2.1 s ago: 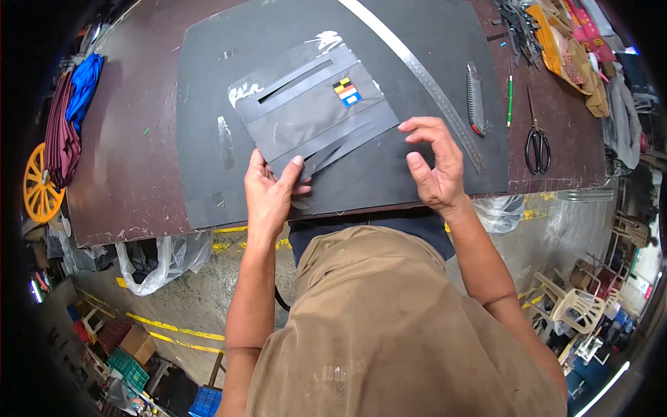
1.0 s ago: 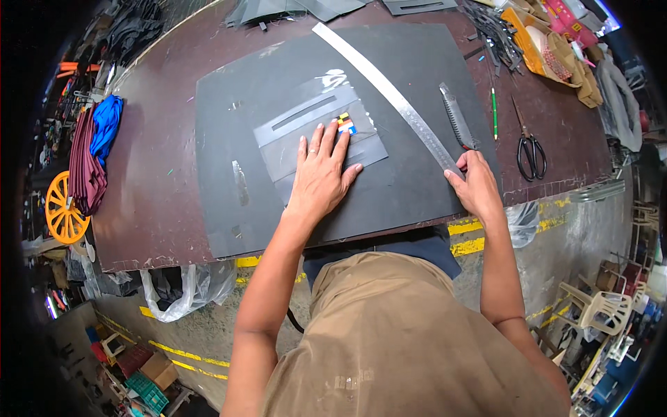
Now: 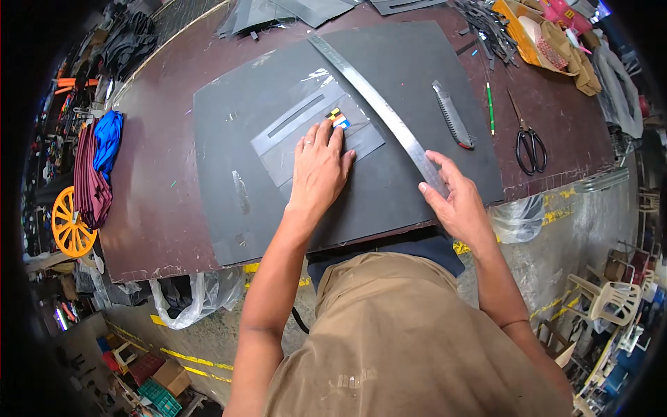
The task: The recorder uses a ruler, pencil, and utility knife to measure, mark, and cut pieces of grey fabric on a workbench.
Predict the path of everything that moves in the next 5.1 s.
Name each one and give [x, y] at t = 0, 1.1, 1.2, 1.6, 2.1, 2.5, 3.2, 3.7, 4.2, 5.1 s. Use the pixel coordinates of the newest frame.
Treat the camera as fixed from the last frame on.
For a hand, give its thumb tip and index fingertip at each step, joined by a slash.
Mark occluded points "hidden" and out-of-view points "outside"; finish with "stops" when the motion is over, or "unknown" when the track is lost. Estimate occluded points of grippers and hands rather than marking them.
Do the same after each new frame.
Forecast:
grey fabric panel with colorful patch: [316, 138] [330, 116] [333, 114] [333, 112] [328, 113] [327, 114] [321, 119] [326, 115] [329, 113] [335, 111]
long steel ruler: [385, 111] [394, 113] [397, 112] [400, 110] [407, 106] [405, 107] [378, 109] [382, 107] [393, 105] [414, 105]
left hand: [348, 152]/[336, 126] [374, 113]/[356, 87] [375, 114]/[359, 87] [375, 110]/[358, 82] [358, 132]/[347, 99] [325, 151]/[323, 110] [354, 111]/[346, 90] [362, 108]/[354, 87] unknown
right hand: [423, 187]/[430, 156] [426, 199]/[428, 169] [429, 200]/[430, 171] [429, 202]/[432, 171] [441, 186]/[442, 158] [442, 185]/[443, 160] [417, 199]/[419, 170] [415, 200]/[419, 172] [423, 196]/[427, 167] [436, 193]/[441, 165]

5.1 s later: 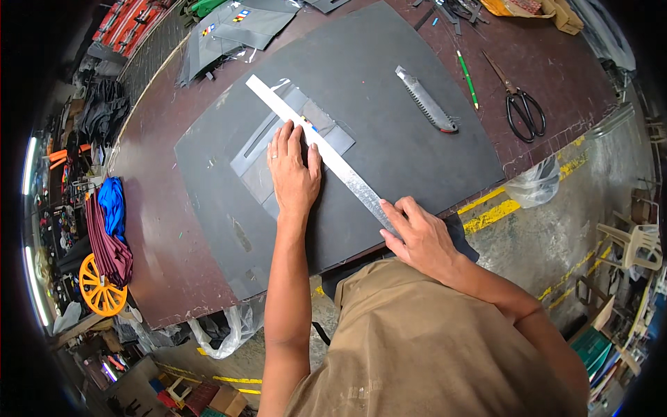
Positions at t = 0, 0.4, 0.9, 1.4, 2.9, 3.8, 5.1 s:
long steel ruler: [327, 153] [325, 154] [324, 153] [325, 153] [310, 155] stops
right hand: [386, 234]/[385, 204] [384, 233]/[382, 203] [384, 234]/[382, 204] [385, 233]/[383, 204] [370, 231]/[364, 206] stops

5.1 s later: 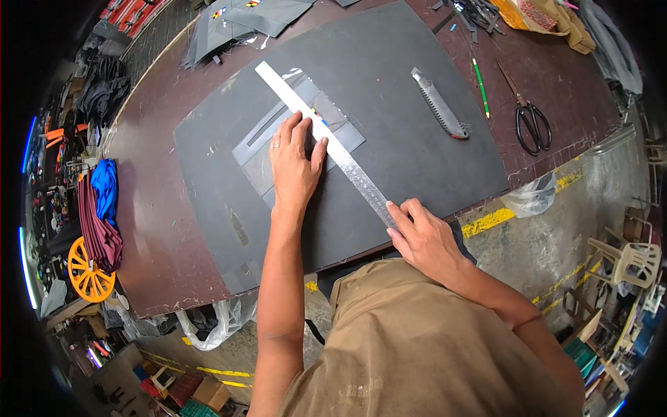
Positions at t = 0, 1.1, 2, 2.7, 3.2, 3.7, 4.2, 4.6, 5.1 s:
long steel ruler: [335, 147] [327, 167] [332, 162] [330, 160] [322, 158] [322, 167] [326, 172] [331, 167] [330, 168]
grey utility knife with red end: [439, 105] [432, 105] [367, 165] [365, 161] [357, 157] [357, 164] [367, 167] [447, 155] [407, 118]
left hand: [323, 140]/[308, 120] [324, 171]/[298, 134] [327, 163]/[305, 129] [326, 163]/[304, 129] [315, 162]/[293, 127] [316, 169]/[294, 140] [320, 174]/[298, 143] [324, 168]/[302, 135] [325, 168]/[302, 134]
right hand: [393, 233]/[391, 207] [415, 127]/[429, 111] [354, 174]/[353, 153] [349, 171]/[350, 153] [341, 172]/[342, 159] [345, 185]/[345, 169] [356, 187]/[353, 166] [431, 175]/[437, 157] [373, 121]/[373, 112]

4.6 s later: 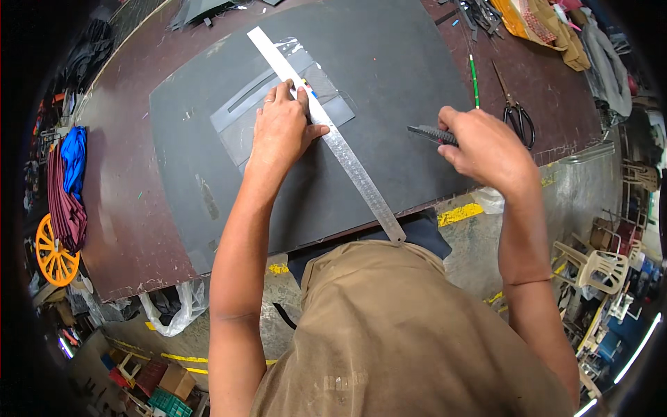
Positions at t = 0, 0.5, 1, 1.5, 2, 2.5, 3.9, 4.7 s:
long steel ruler: [329, 130] [328, 131] [326, 124] [326, 120] [328, 123] [314, 126] [312, 138] [342, 144]
grey utility knife with red end: [442, 137] [409, 96] [349, 72] [342, 76] [339, 77] [323, 74] [406, 11] [415, 84]
left hand: [322, 130]/[302, 92] [322, 131]/[301, 92] [318, 125]/[302, 88] [320, 123]/[302, 83] [323, 125]/[303, 86] [309, 129]/[289, 90] [305, 141]/[282, 95] [303, 142]/[280, 112]
right hand: [446, 145]/[452, 128] [394, 81]/[391, 74] [340, 29]/[314, 49] [337, 33]/[311, 51] [335, 33]/[312, 54] [283, 49]/[286, 62] outside [410, 264]/[430, 231]

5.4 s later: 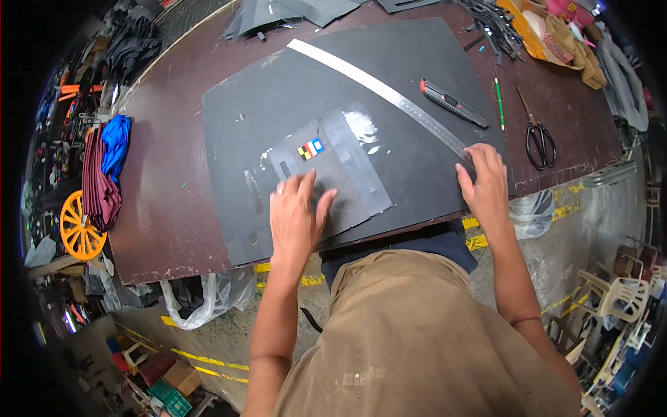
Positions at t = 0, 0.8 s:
grey fabric panel with colorful patch: [329, 175] [387, 143]
long steel ruler: [394, 96] outside
left hand: [331, 192]/[312, 171] [417, 9]/[413, 8]
right hand: [461, 168]/[469, 150] [537, 57]/[535, 40]

